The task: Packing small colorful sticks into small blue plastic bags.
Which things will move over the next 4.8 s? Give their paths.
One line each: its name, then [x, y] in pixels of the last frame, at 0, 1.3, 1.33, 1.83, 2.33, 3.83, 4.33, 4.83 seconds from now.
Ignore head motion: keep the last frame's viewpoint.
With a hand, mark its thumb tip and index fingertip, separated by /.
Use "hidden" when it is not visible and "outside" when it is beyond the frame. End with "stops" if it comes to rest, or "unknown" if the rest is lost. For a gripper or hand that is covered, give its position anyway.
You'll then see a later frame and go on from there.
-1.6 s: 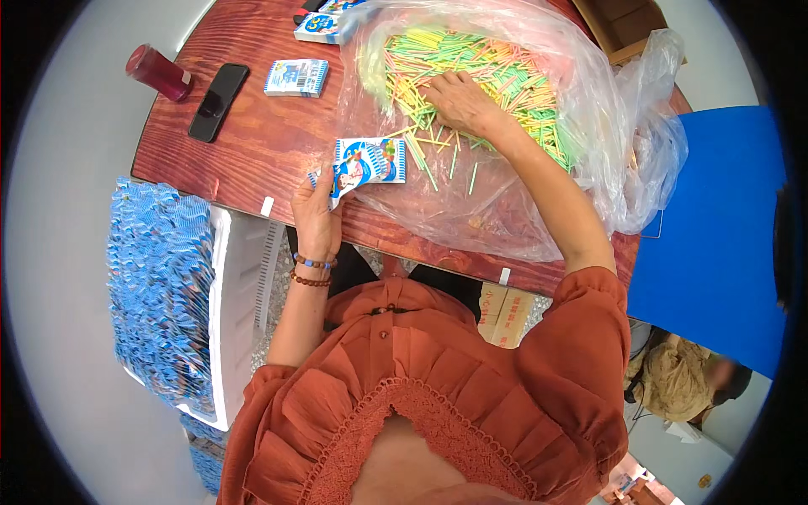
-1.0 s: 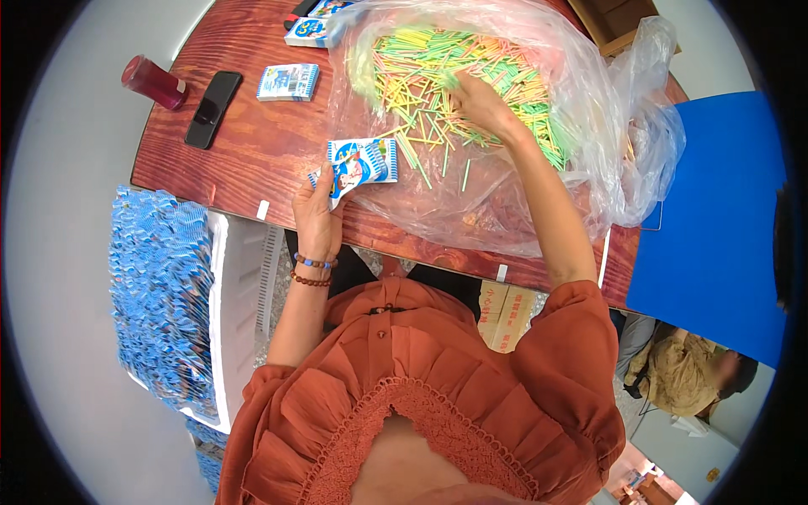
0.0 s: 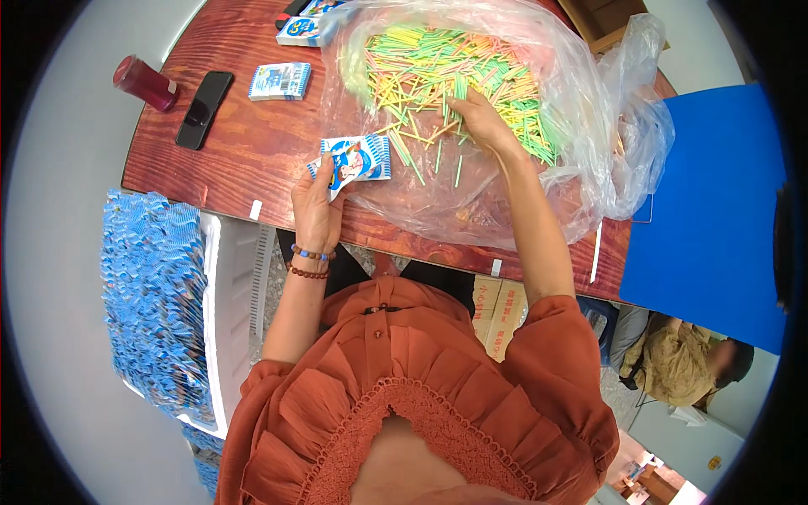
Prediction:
small blue printed plastic bag: [345, 163] [408, 116] [410, 115] [408, 95] [319, 93] [283, 96] stops
small blue printed plastic bag: [375, 158] [375, 158] [375, 158] [375, 158] [375, 158] [362, 135] [362, 142] [380, 137]
left hand: [325, 160]/[336, 154] [379, 107]/[394, 101] [380, 106]/[396, 100] [377, 95]/[398, 83] [290, 104]/[308, 87] [340, 135]/[342, 130] [322, 139]/[339, 142] [329, 140]/[353, 144]
right hand: [447, 99]/[442, 99] [465, 82]/[440, 67] [467, 81]/[440, 65] [445, 76]/[436, 48] [334, 84]/[338, 89] [377, 130]/[378, 132] [393, 126]/[390, 128] [410, 127]/[404, 120]

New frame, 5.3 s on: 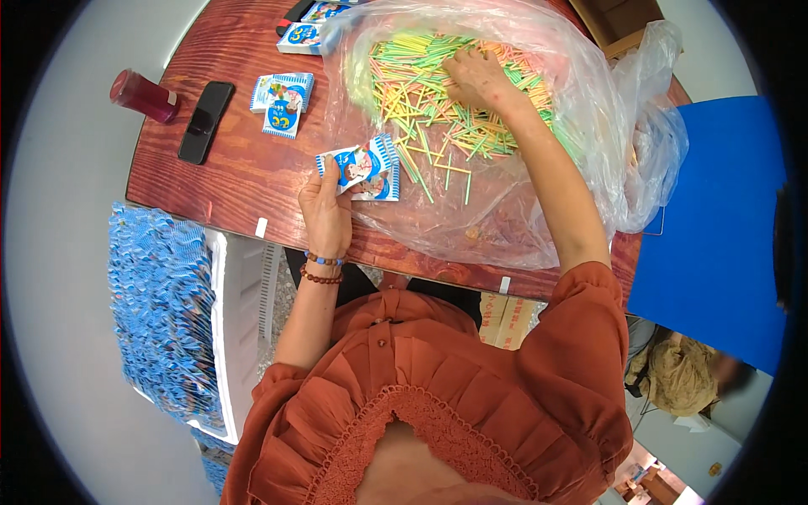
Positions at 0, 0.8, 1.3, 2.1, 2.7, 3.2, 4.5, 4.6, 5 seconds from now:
small blue printed plastic bag: [356, 164] [367, 160] [367, 156] [442, 93] [392, 79] [404, 75] [418, 142] [418, 141] [419, 131]
bunch of colorful sticks: hidden [463, 53] [486, 45] [433, 152] [432, 119] [442, 118] [481, 111] [474, 112] [454, 112]
left hand: [326, 162]/[347, 162] [335, 159]/[357, 161] [339, 153]/[358, 154] [404, 85]/[415, 95] [368, 93]/[393, 88] [385, 86]/[409, 88] [387, 136]/[406, 141] [387, 136]/[406, 141] [385, 131]/[407, 126]
right hand: [454, 81]/[452, 67] [463, 64]/[467, 61] [481, 49]/[476, 52] [426, 123]/[414, 132] [447, 88]/[424, 91] [435, 102]/[429, 101] [511, 89]/[474, 92] [503, 90]/[466, 92] [468, 107]/[441, 79]

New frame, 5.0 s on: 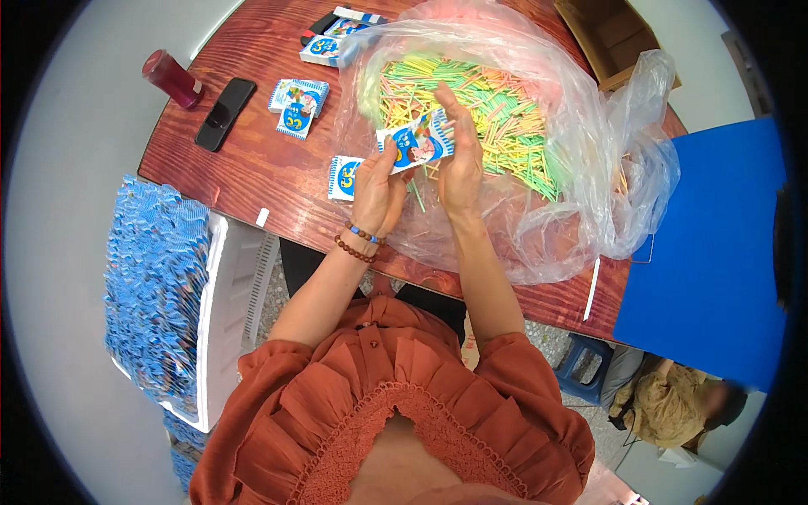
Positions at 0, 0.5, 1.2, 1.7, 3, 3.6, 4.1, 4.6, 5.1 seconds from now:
small blue printed plastic bag: [415, 141] [386, 132] [297, 116] stops
small blue printed plastic bag: [345, 178] [345, 178] [345, 178] [354, 179] [374, 165] [371, 161] [346, 153] [343, 154] [350, 158]
left hand: [386, 140]/[406, 138] [366, 134]/[385, 123] [267, 147]/[267, 137] [342, 168]/[326, 159] [351, 157]/[360, 159] [344, 156]/[358, 162] [323, 158]/[341, 163] [324, 159]/[339, 166] [329, 160]/[343, 170]
right hand: [459, 121]/[439, 96] [411, 145]/[412, 127] [311, 102]/[318, 110] [380, 152]/[388, 144] [388, 160]/[384, 162] [397, 176]/[388, 172] [418, 70]/[421, 66] [421, 66]/[423, 64] [430, 68]/[436, 65]

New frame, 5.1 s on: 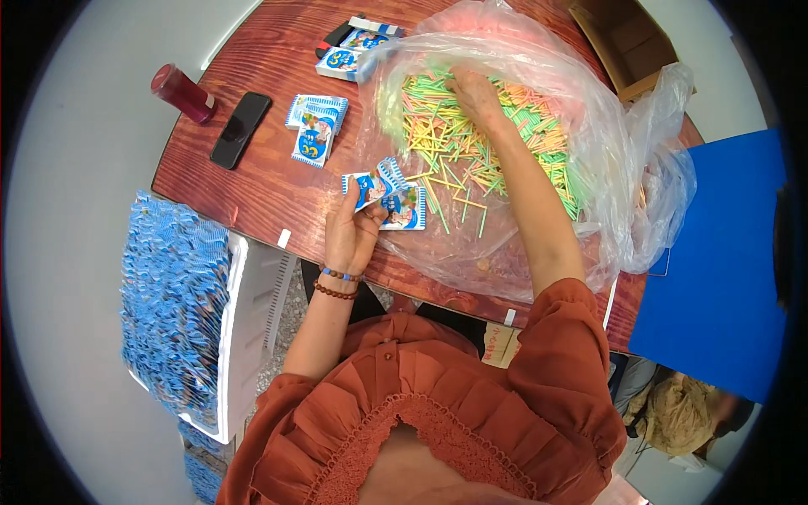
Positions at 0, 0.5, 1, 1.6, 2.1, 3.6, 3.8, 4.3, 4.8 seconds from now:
small blue printed plastic bag: [374, 186] [396, 165] [395, 173] [393, 173] [402, 165] [376, 156] [378, 157] [382, 165] [384, 173]
bunch of colorful sticks: [454, 76] [461, 138] [457, 162] [451, 166] hidden hidden hidden hidden hidden
single thin colorful stick: hidden hidden hidden hidden hidden hidden hidden [465, 162] [442, 165]
left hand: [349, 181]/[364, 191] [370, 166]/[387, 167] [371, 174]/[388, 167] [370, 169]/[388, 161] [376, 165]/[397, 152] [366, 164]/[374, 157] [365, 166]/[375, 159] [367, 175]/[380, 167] [371, 180]/[380, 173]
right hand: [448, 81]/[453, 77] [488, 114]/[469, 105] [475, 153]/[459, 134] [446, 161]/[439, 140] [456, 145]/[435, 123] [439, 166]/[436, 162] [441, 198]/[446, 196] [465, 175]/[465, 180] [457, 166]/[464, 160]

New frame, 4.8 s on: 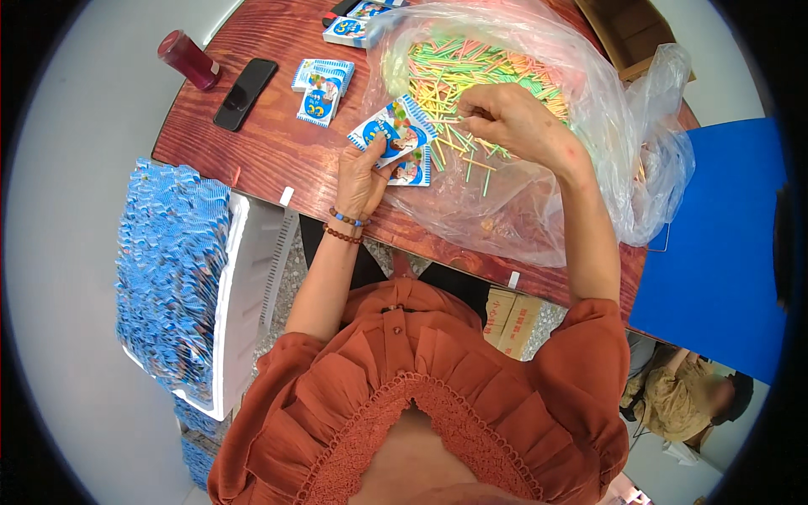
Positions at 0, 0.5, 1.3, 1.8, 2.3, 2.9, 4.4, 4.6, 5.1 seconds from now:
small blue printed plastic bag: [393, 130] [393, 133] [369, 124] [348, 120] [314, 114] stops
small blue printed plastic bag: [412, 169] [412, 169] [412, 169] [412, 169] [412, 169] [412, 169] [382, 143] [395, 142] [417, 157]
single thin colorful stick: [452, 119] [414, 102] [393, 100] hidden hidden hidden hidden hidden hidden
left hand: [379, 136]/[388, 130] [381, 139]/[390, 128] [357, 134]/[367, 124] [335, 130]/[343, 120] [307, 123]/[305, 117] [322, 123]/[298, 106] [385, 139]/[382, 136] [398, 140]/[397, 136] [433, 158]/[433, 154]
right hand: [467, 120]/[473, 115] [425, 93]/[421, 91] [400, 97]/[402, 93] [361, 117]/[361, 101] [326, 106]/[331, 106] [416, 144]/[425, 132] [416, 144]/[416, 139] [434, 148]/[430, 150] [471, 169]/[469, 173]

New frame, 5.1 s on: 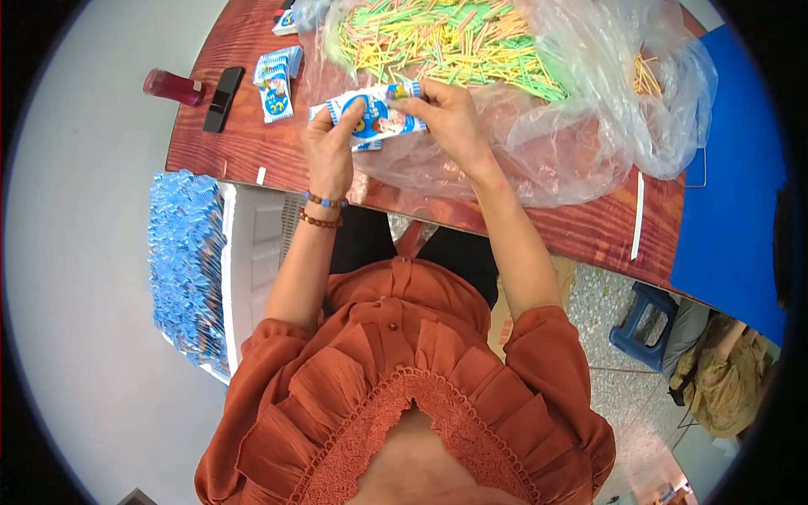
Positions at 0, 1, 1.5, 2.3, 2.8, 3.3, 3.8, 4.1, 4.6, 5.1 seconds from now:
small blue printed plastic bag: [376, 111] [351, 115] [333, 125] [345, 120] [335, 122] [322, 126] [324, 127] [324, 127] [332, 91] [337, 93]
bunch of colorful sticks: hidden hidden hidden hidden hidden hidden hidden [389, 2] [381, 22] [363, 41]
left hand: [359, 104]/[363, 101] [336, 104]/[344, 103] [319, 114]/[332, 113] [334, 114]/[341, 110] [321, 116]/[336, 113] [301, 122]/[317, 118] [302, 125]/[317, 116] [302, 124]/[315, 115] [314, 95]/[332, 95] [321, 90]/[338, 92]
right hand: [398, 103]/[401, 109] [370, 130]/[368, 123] [357, 137]/[340, 126] [358, 130]/[350, 123] [356, 130]/[352, 128] [387, 14]/[386, 9] [390, 12]/[385, 9] [392, 10]/[386, 5] [370, 11]/[350, 29] [347, 38]/[330, 44]

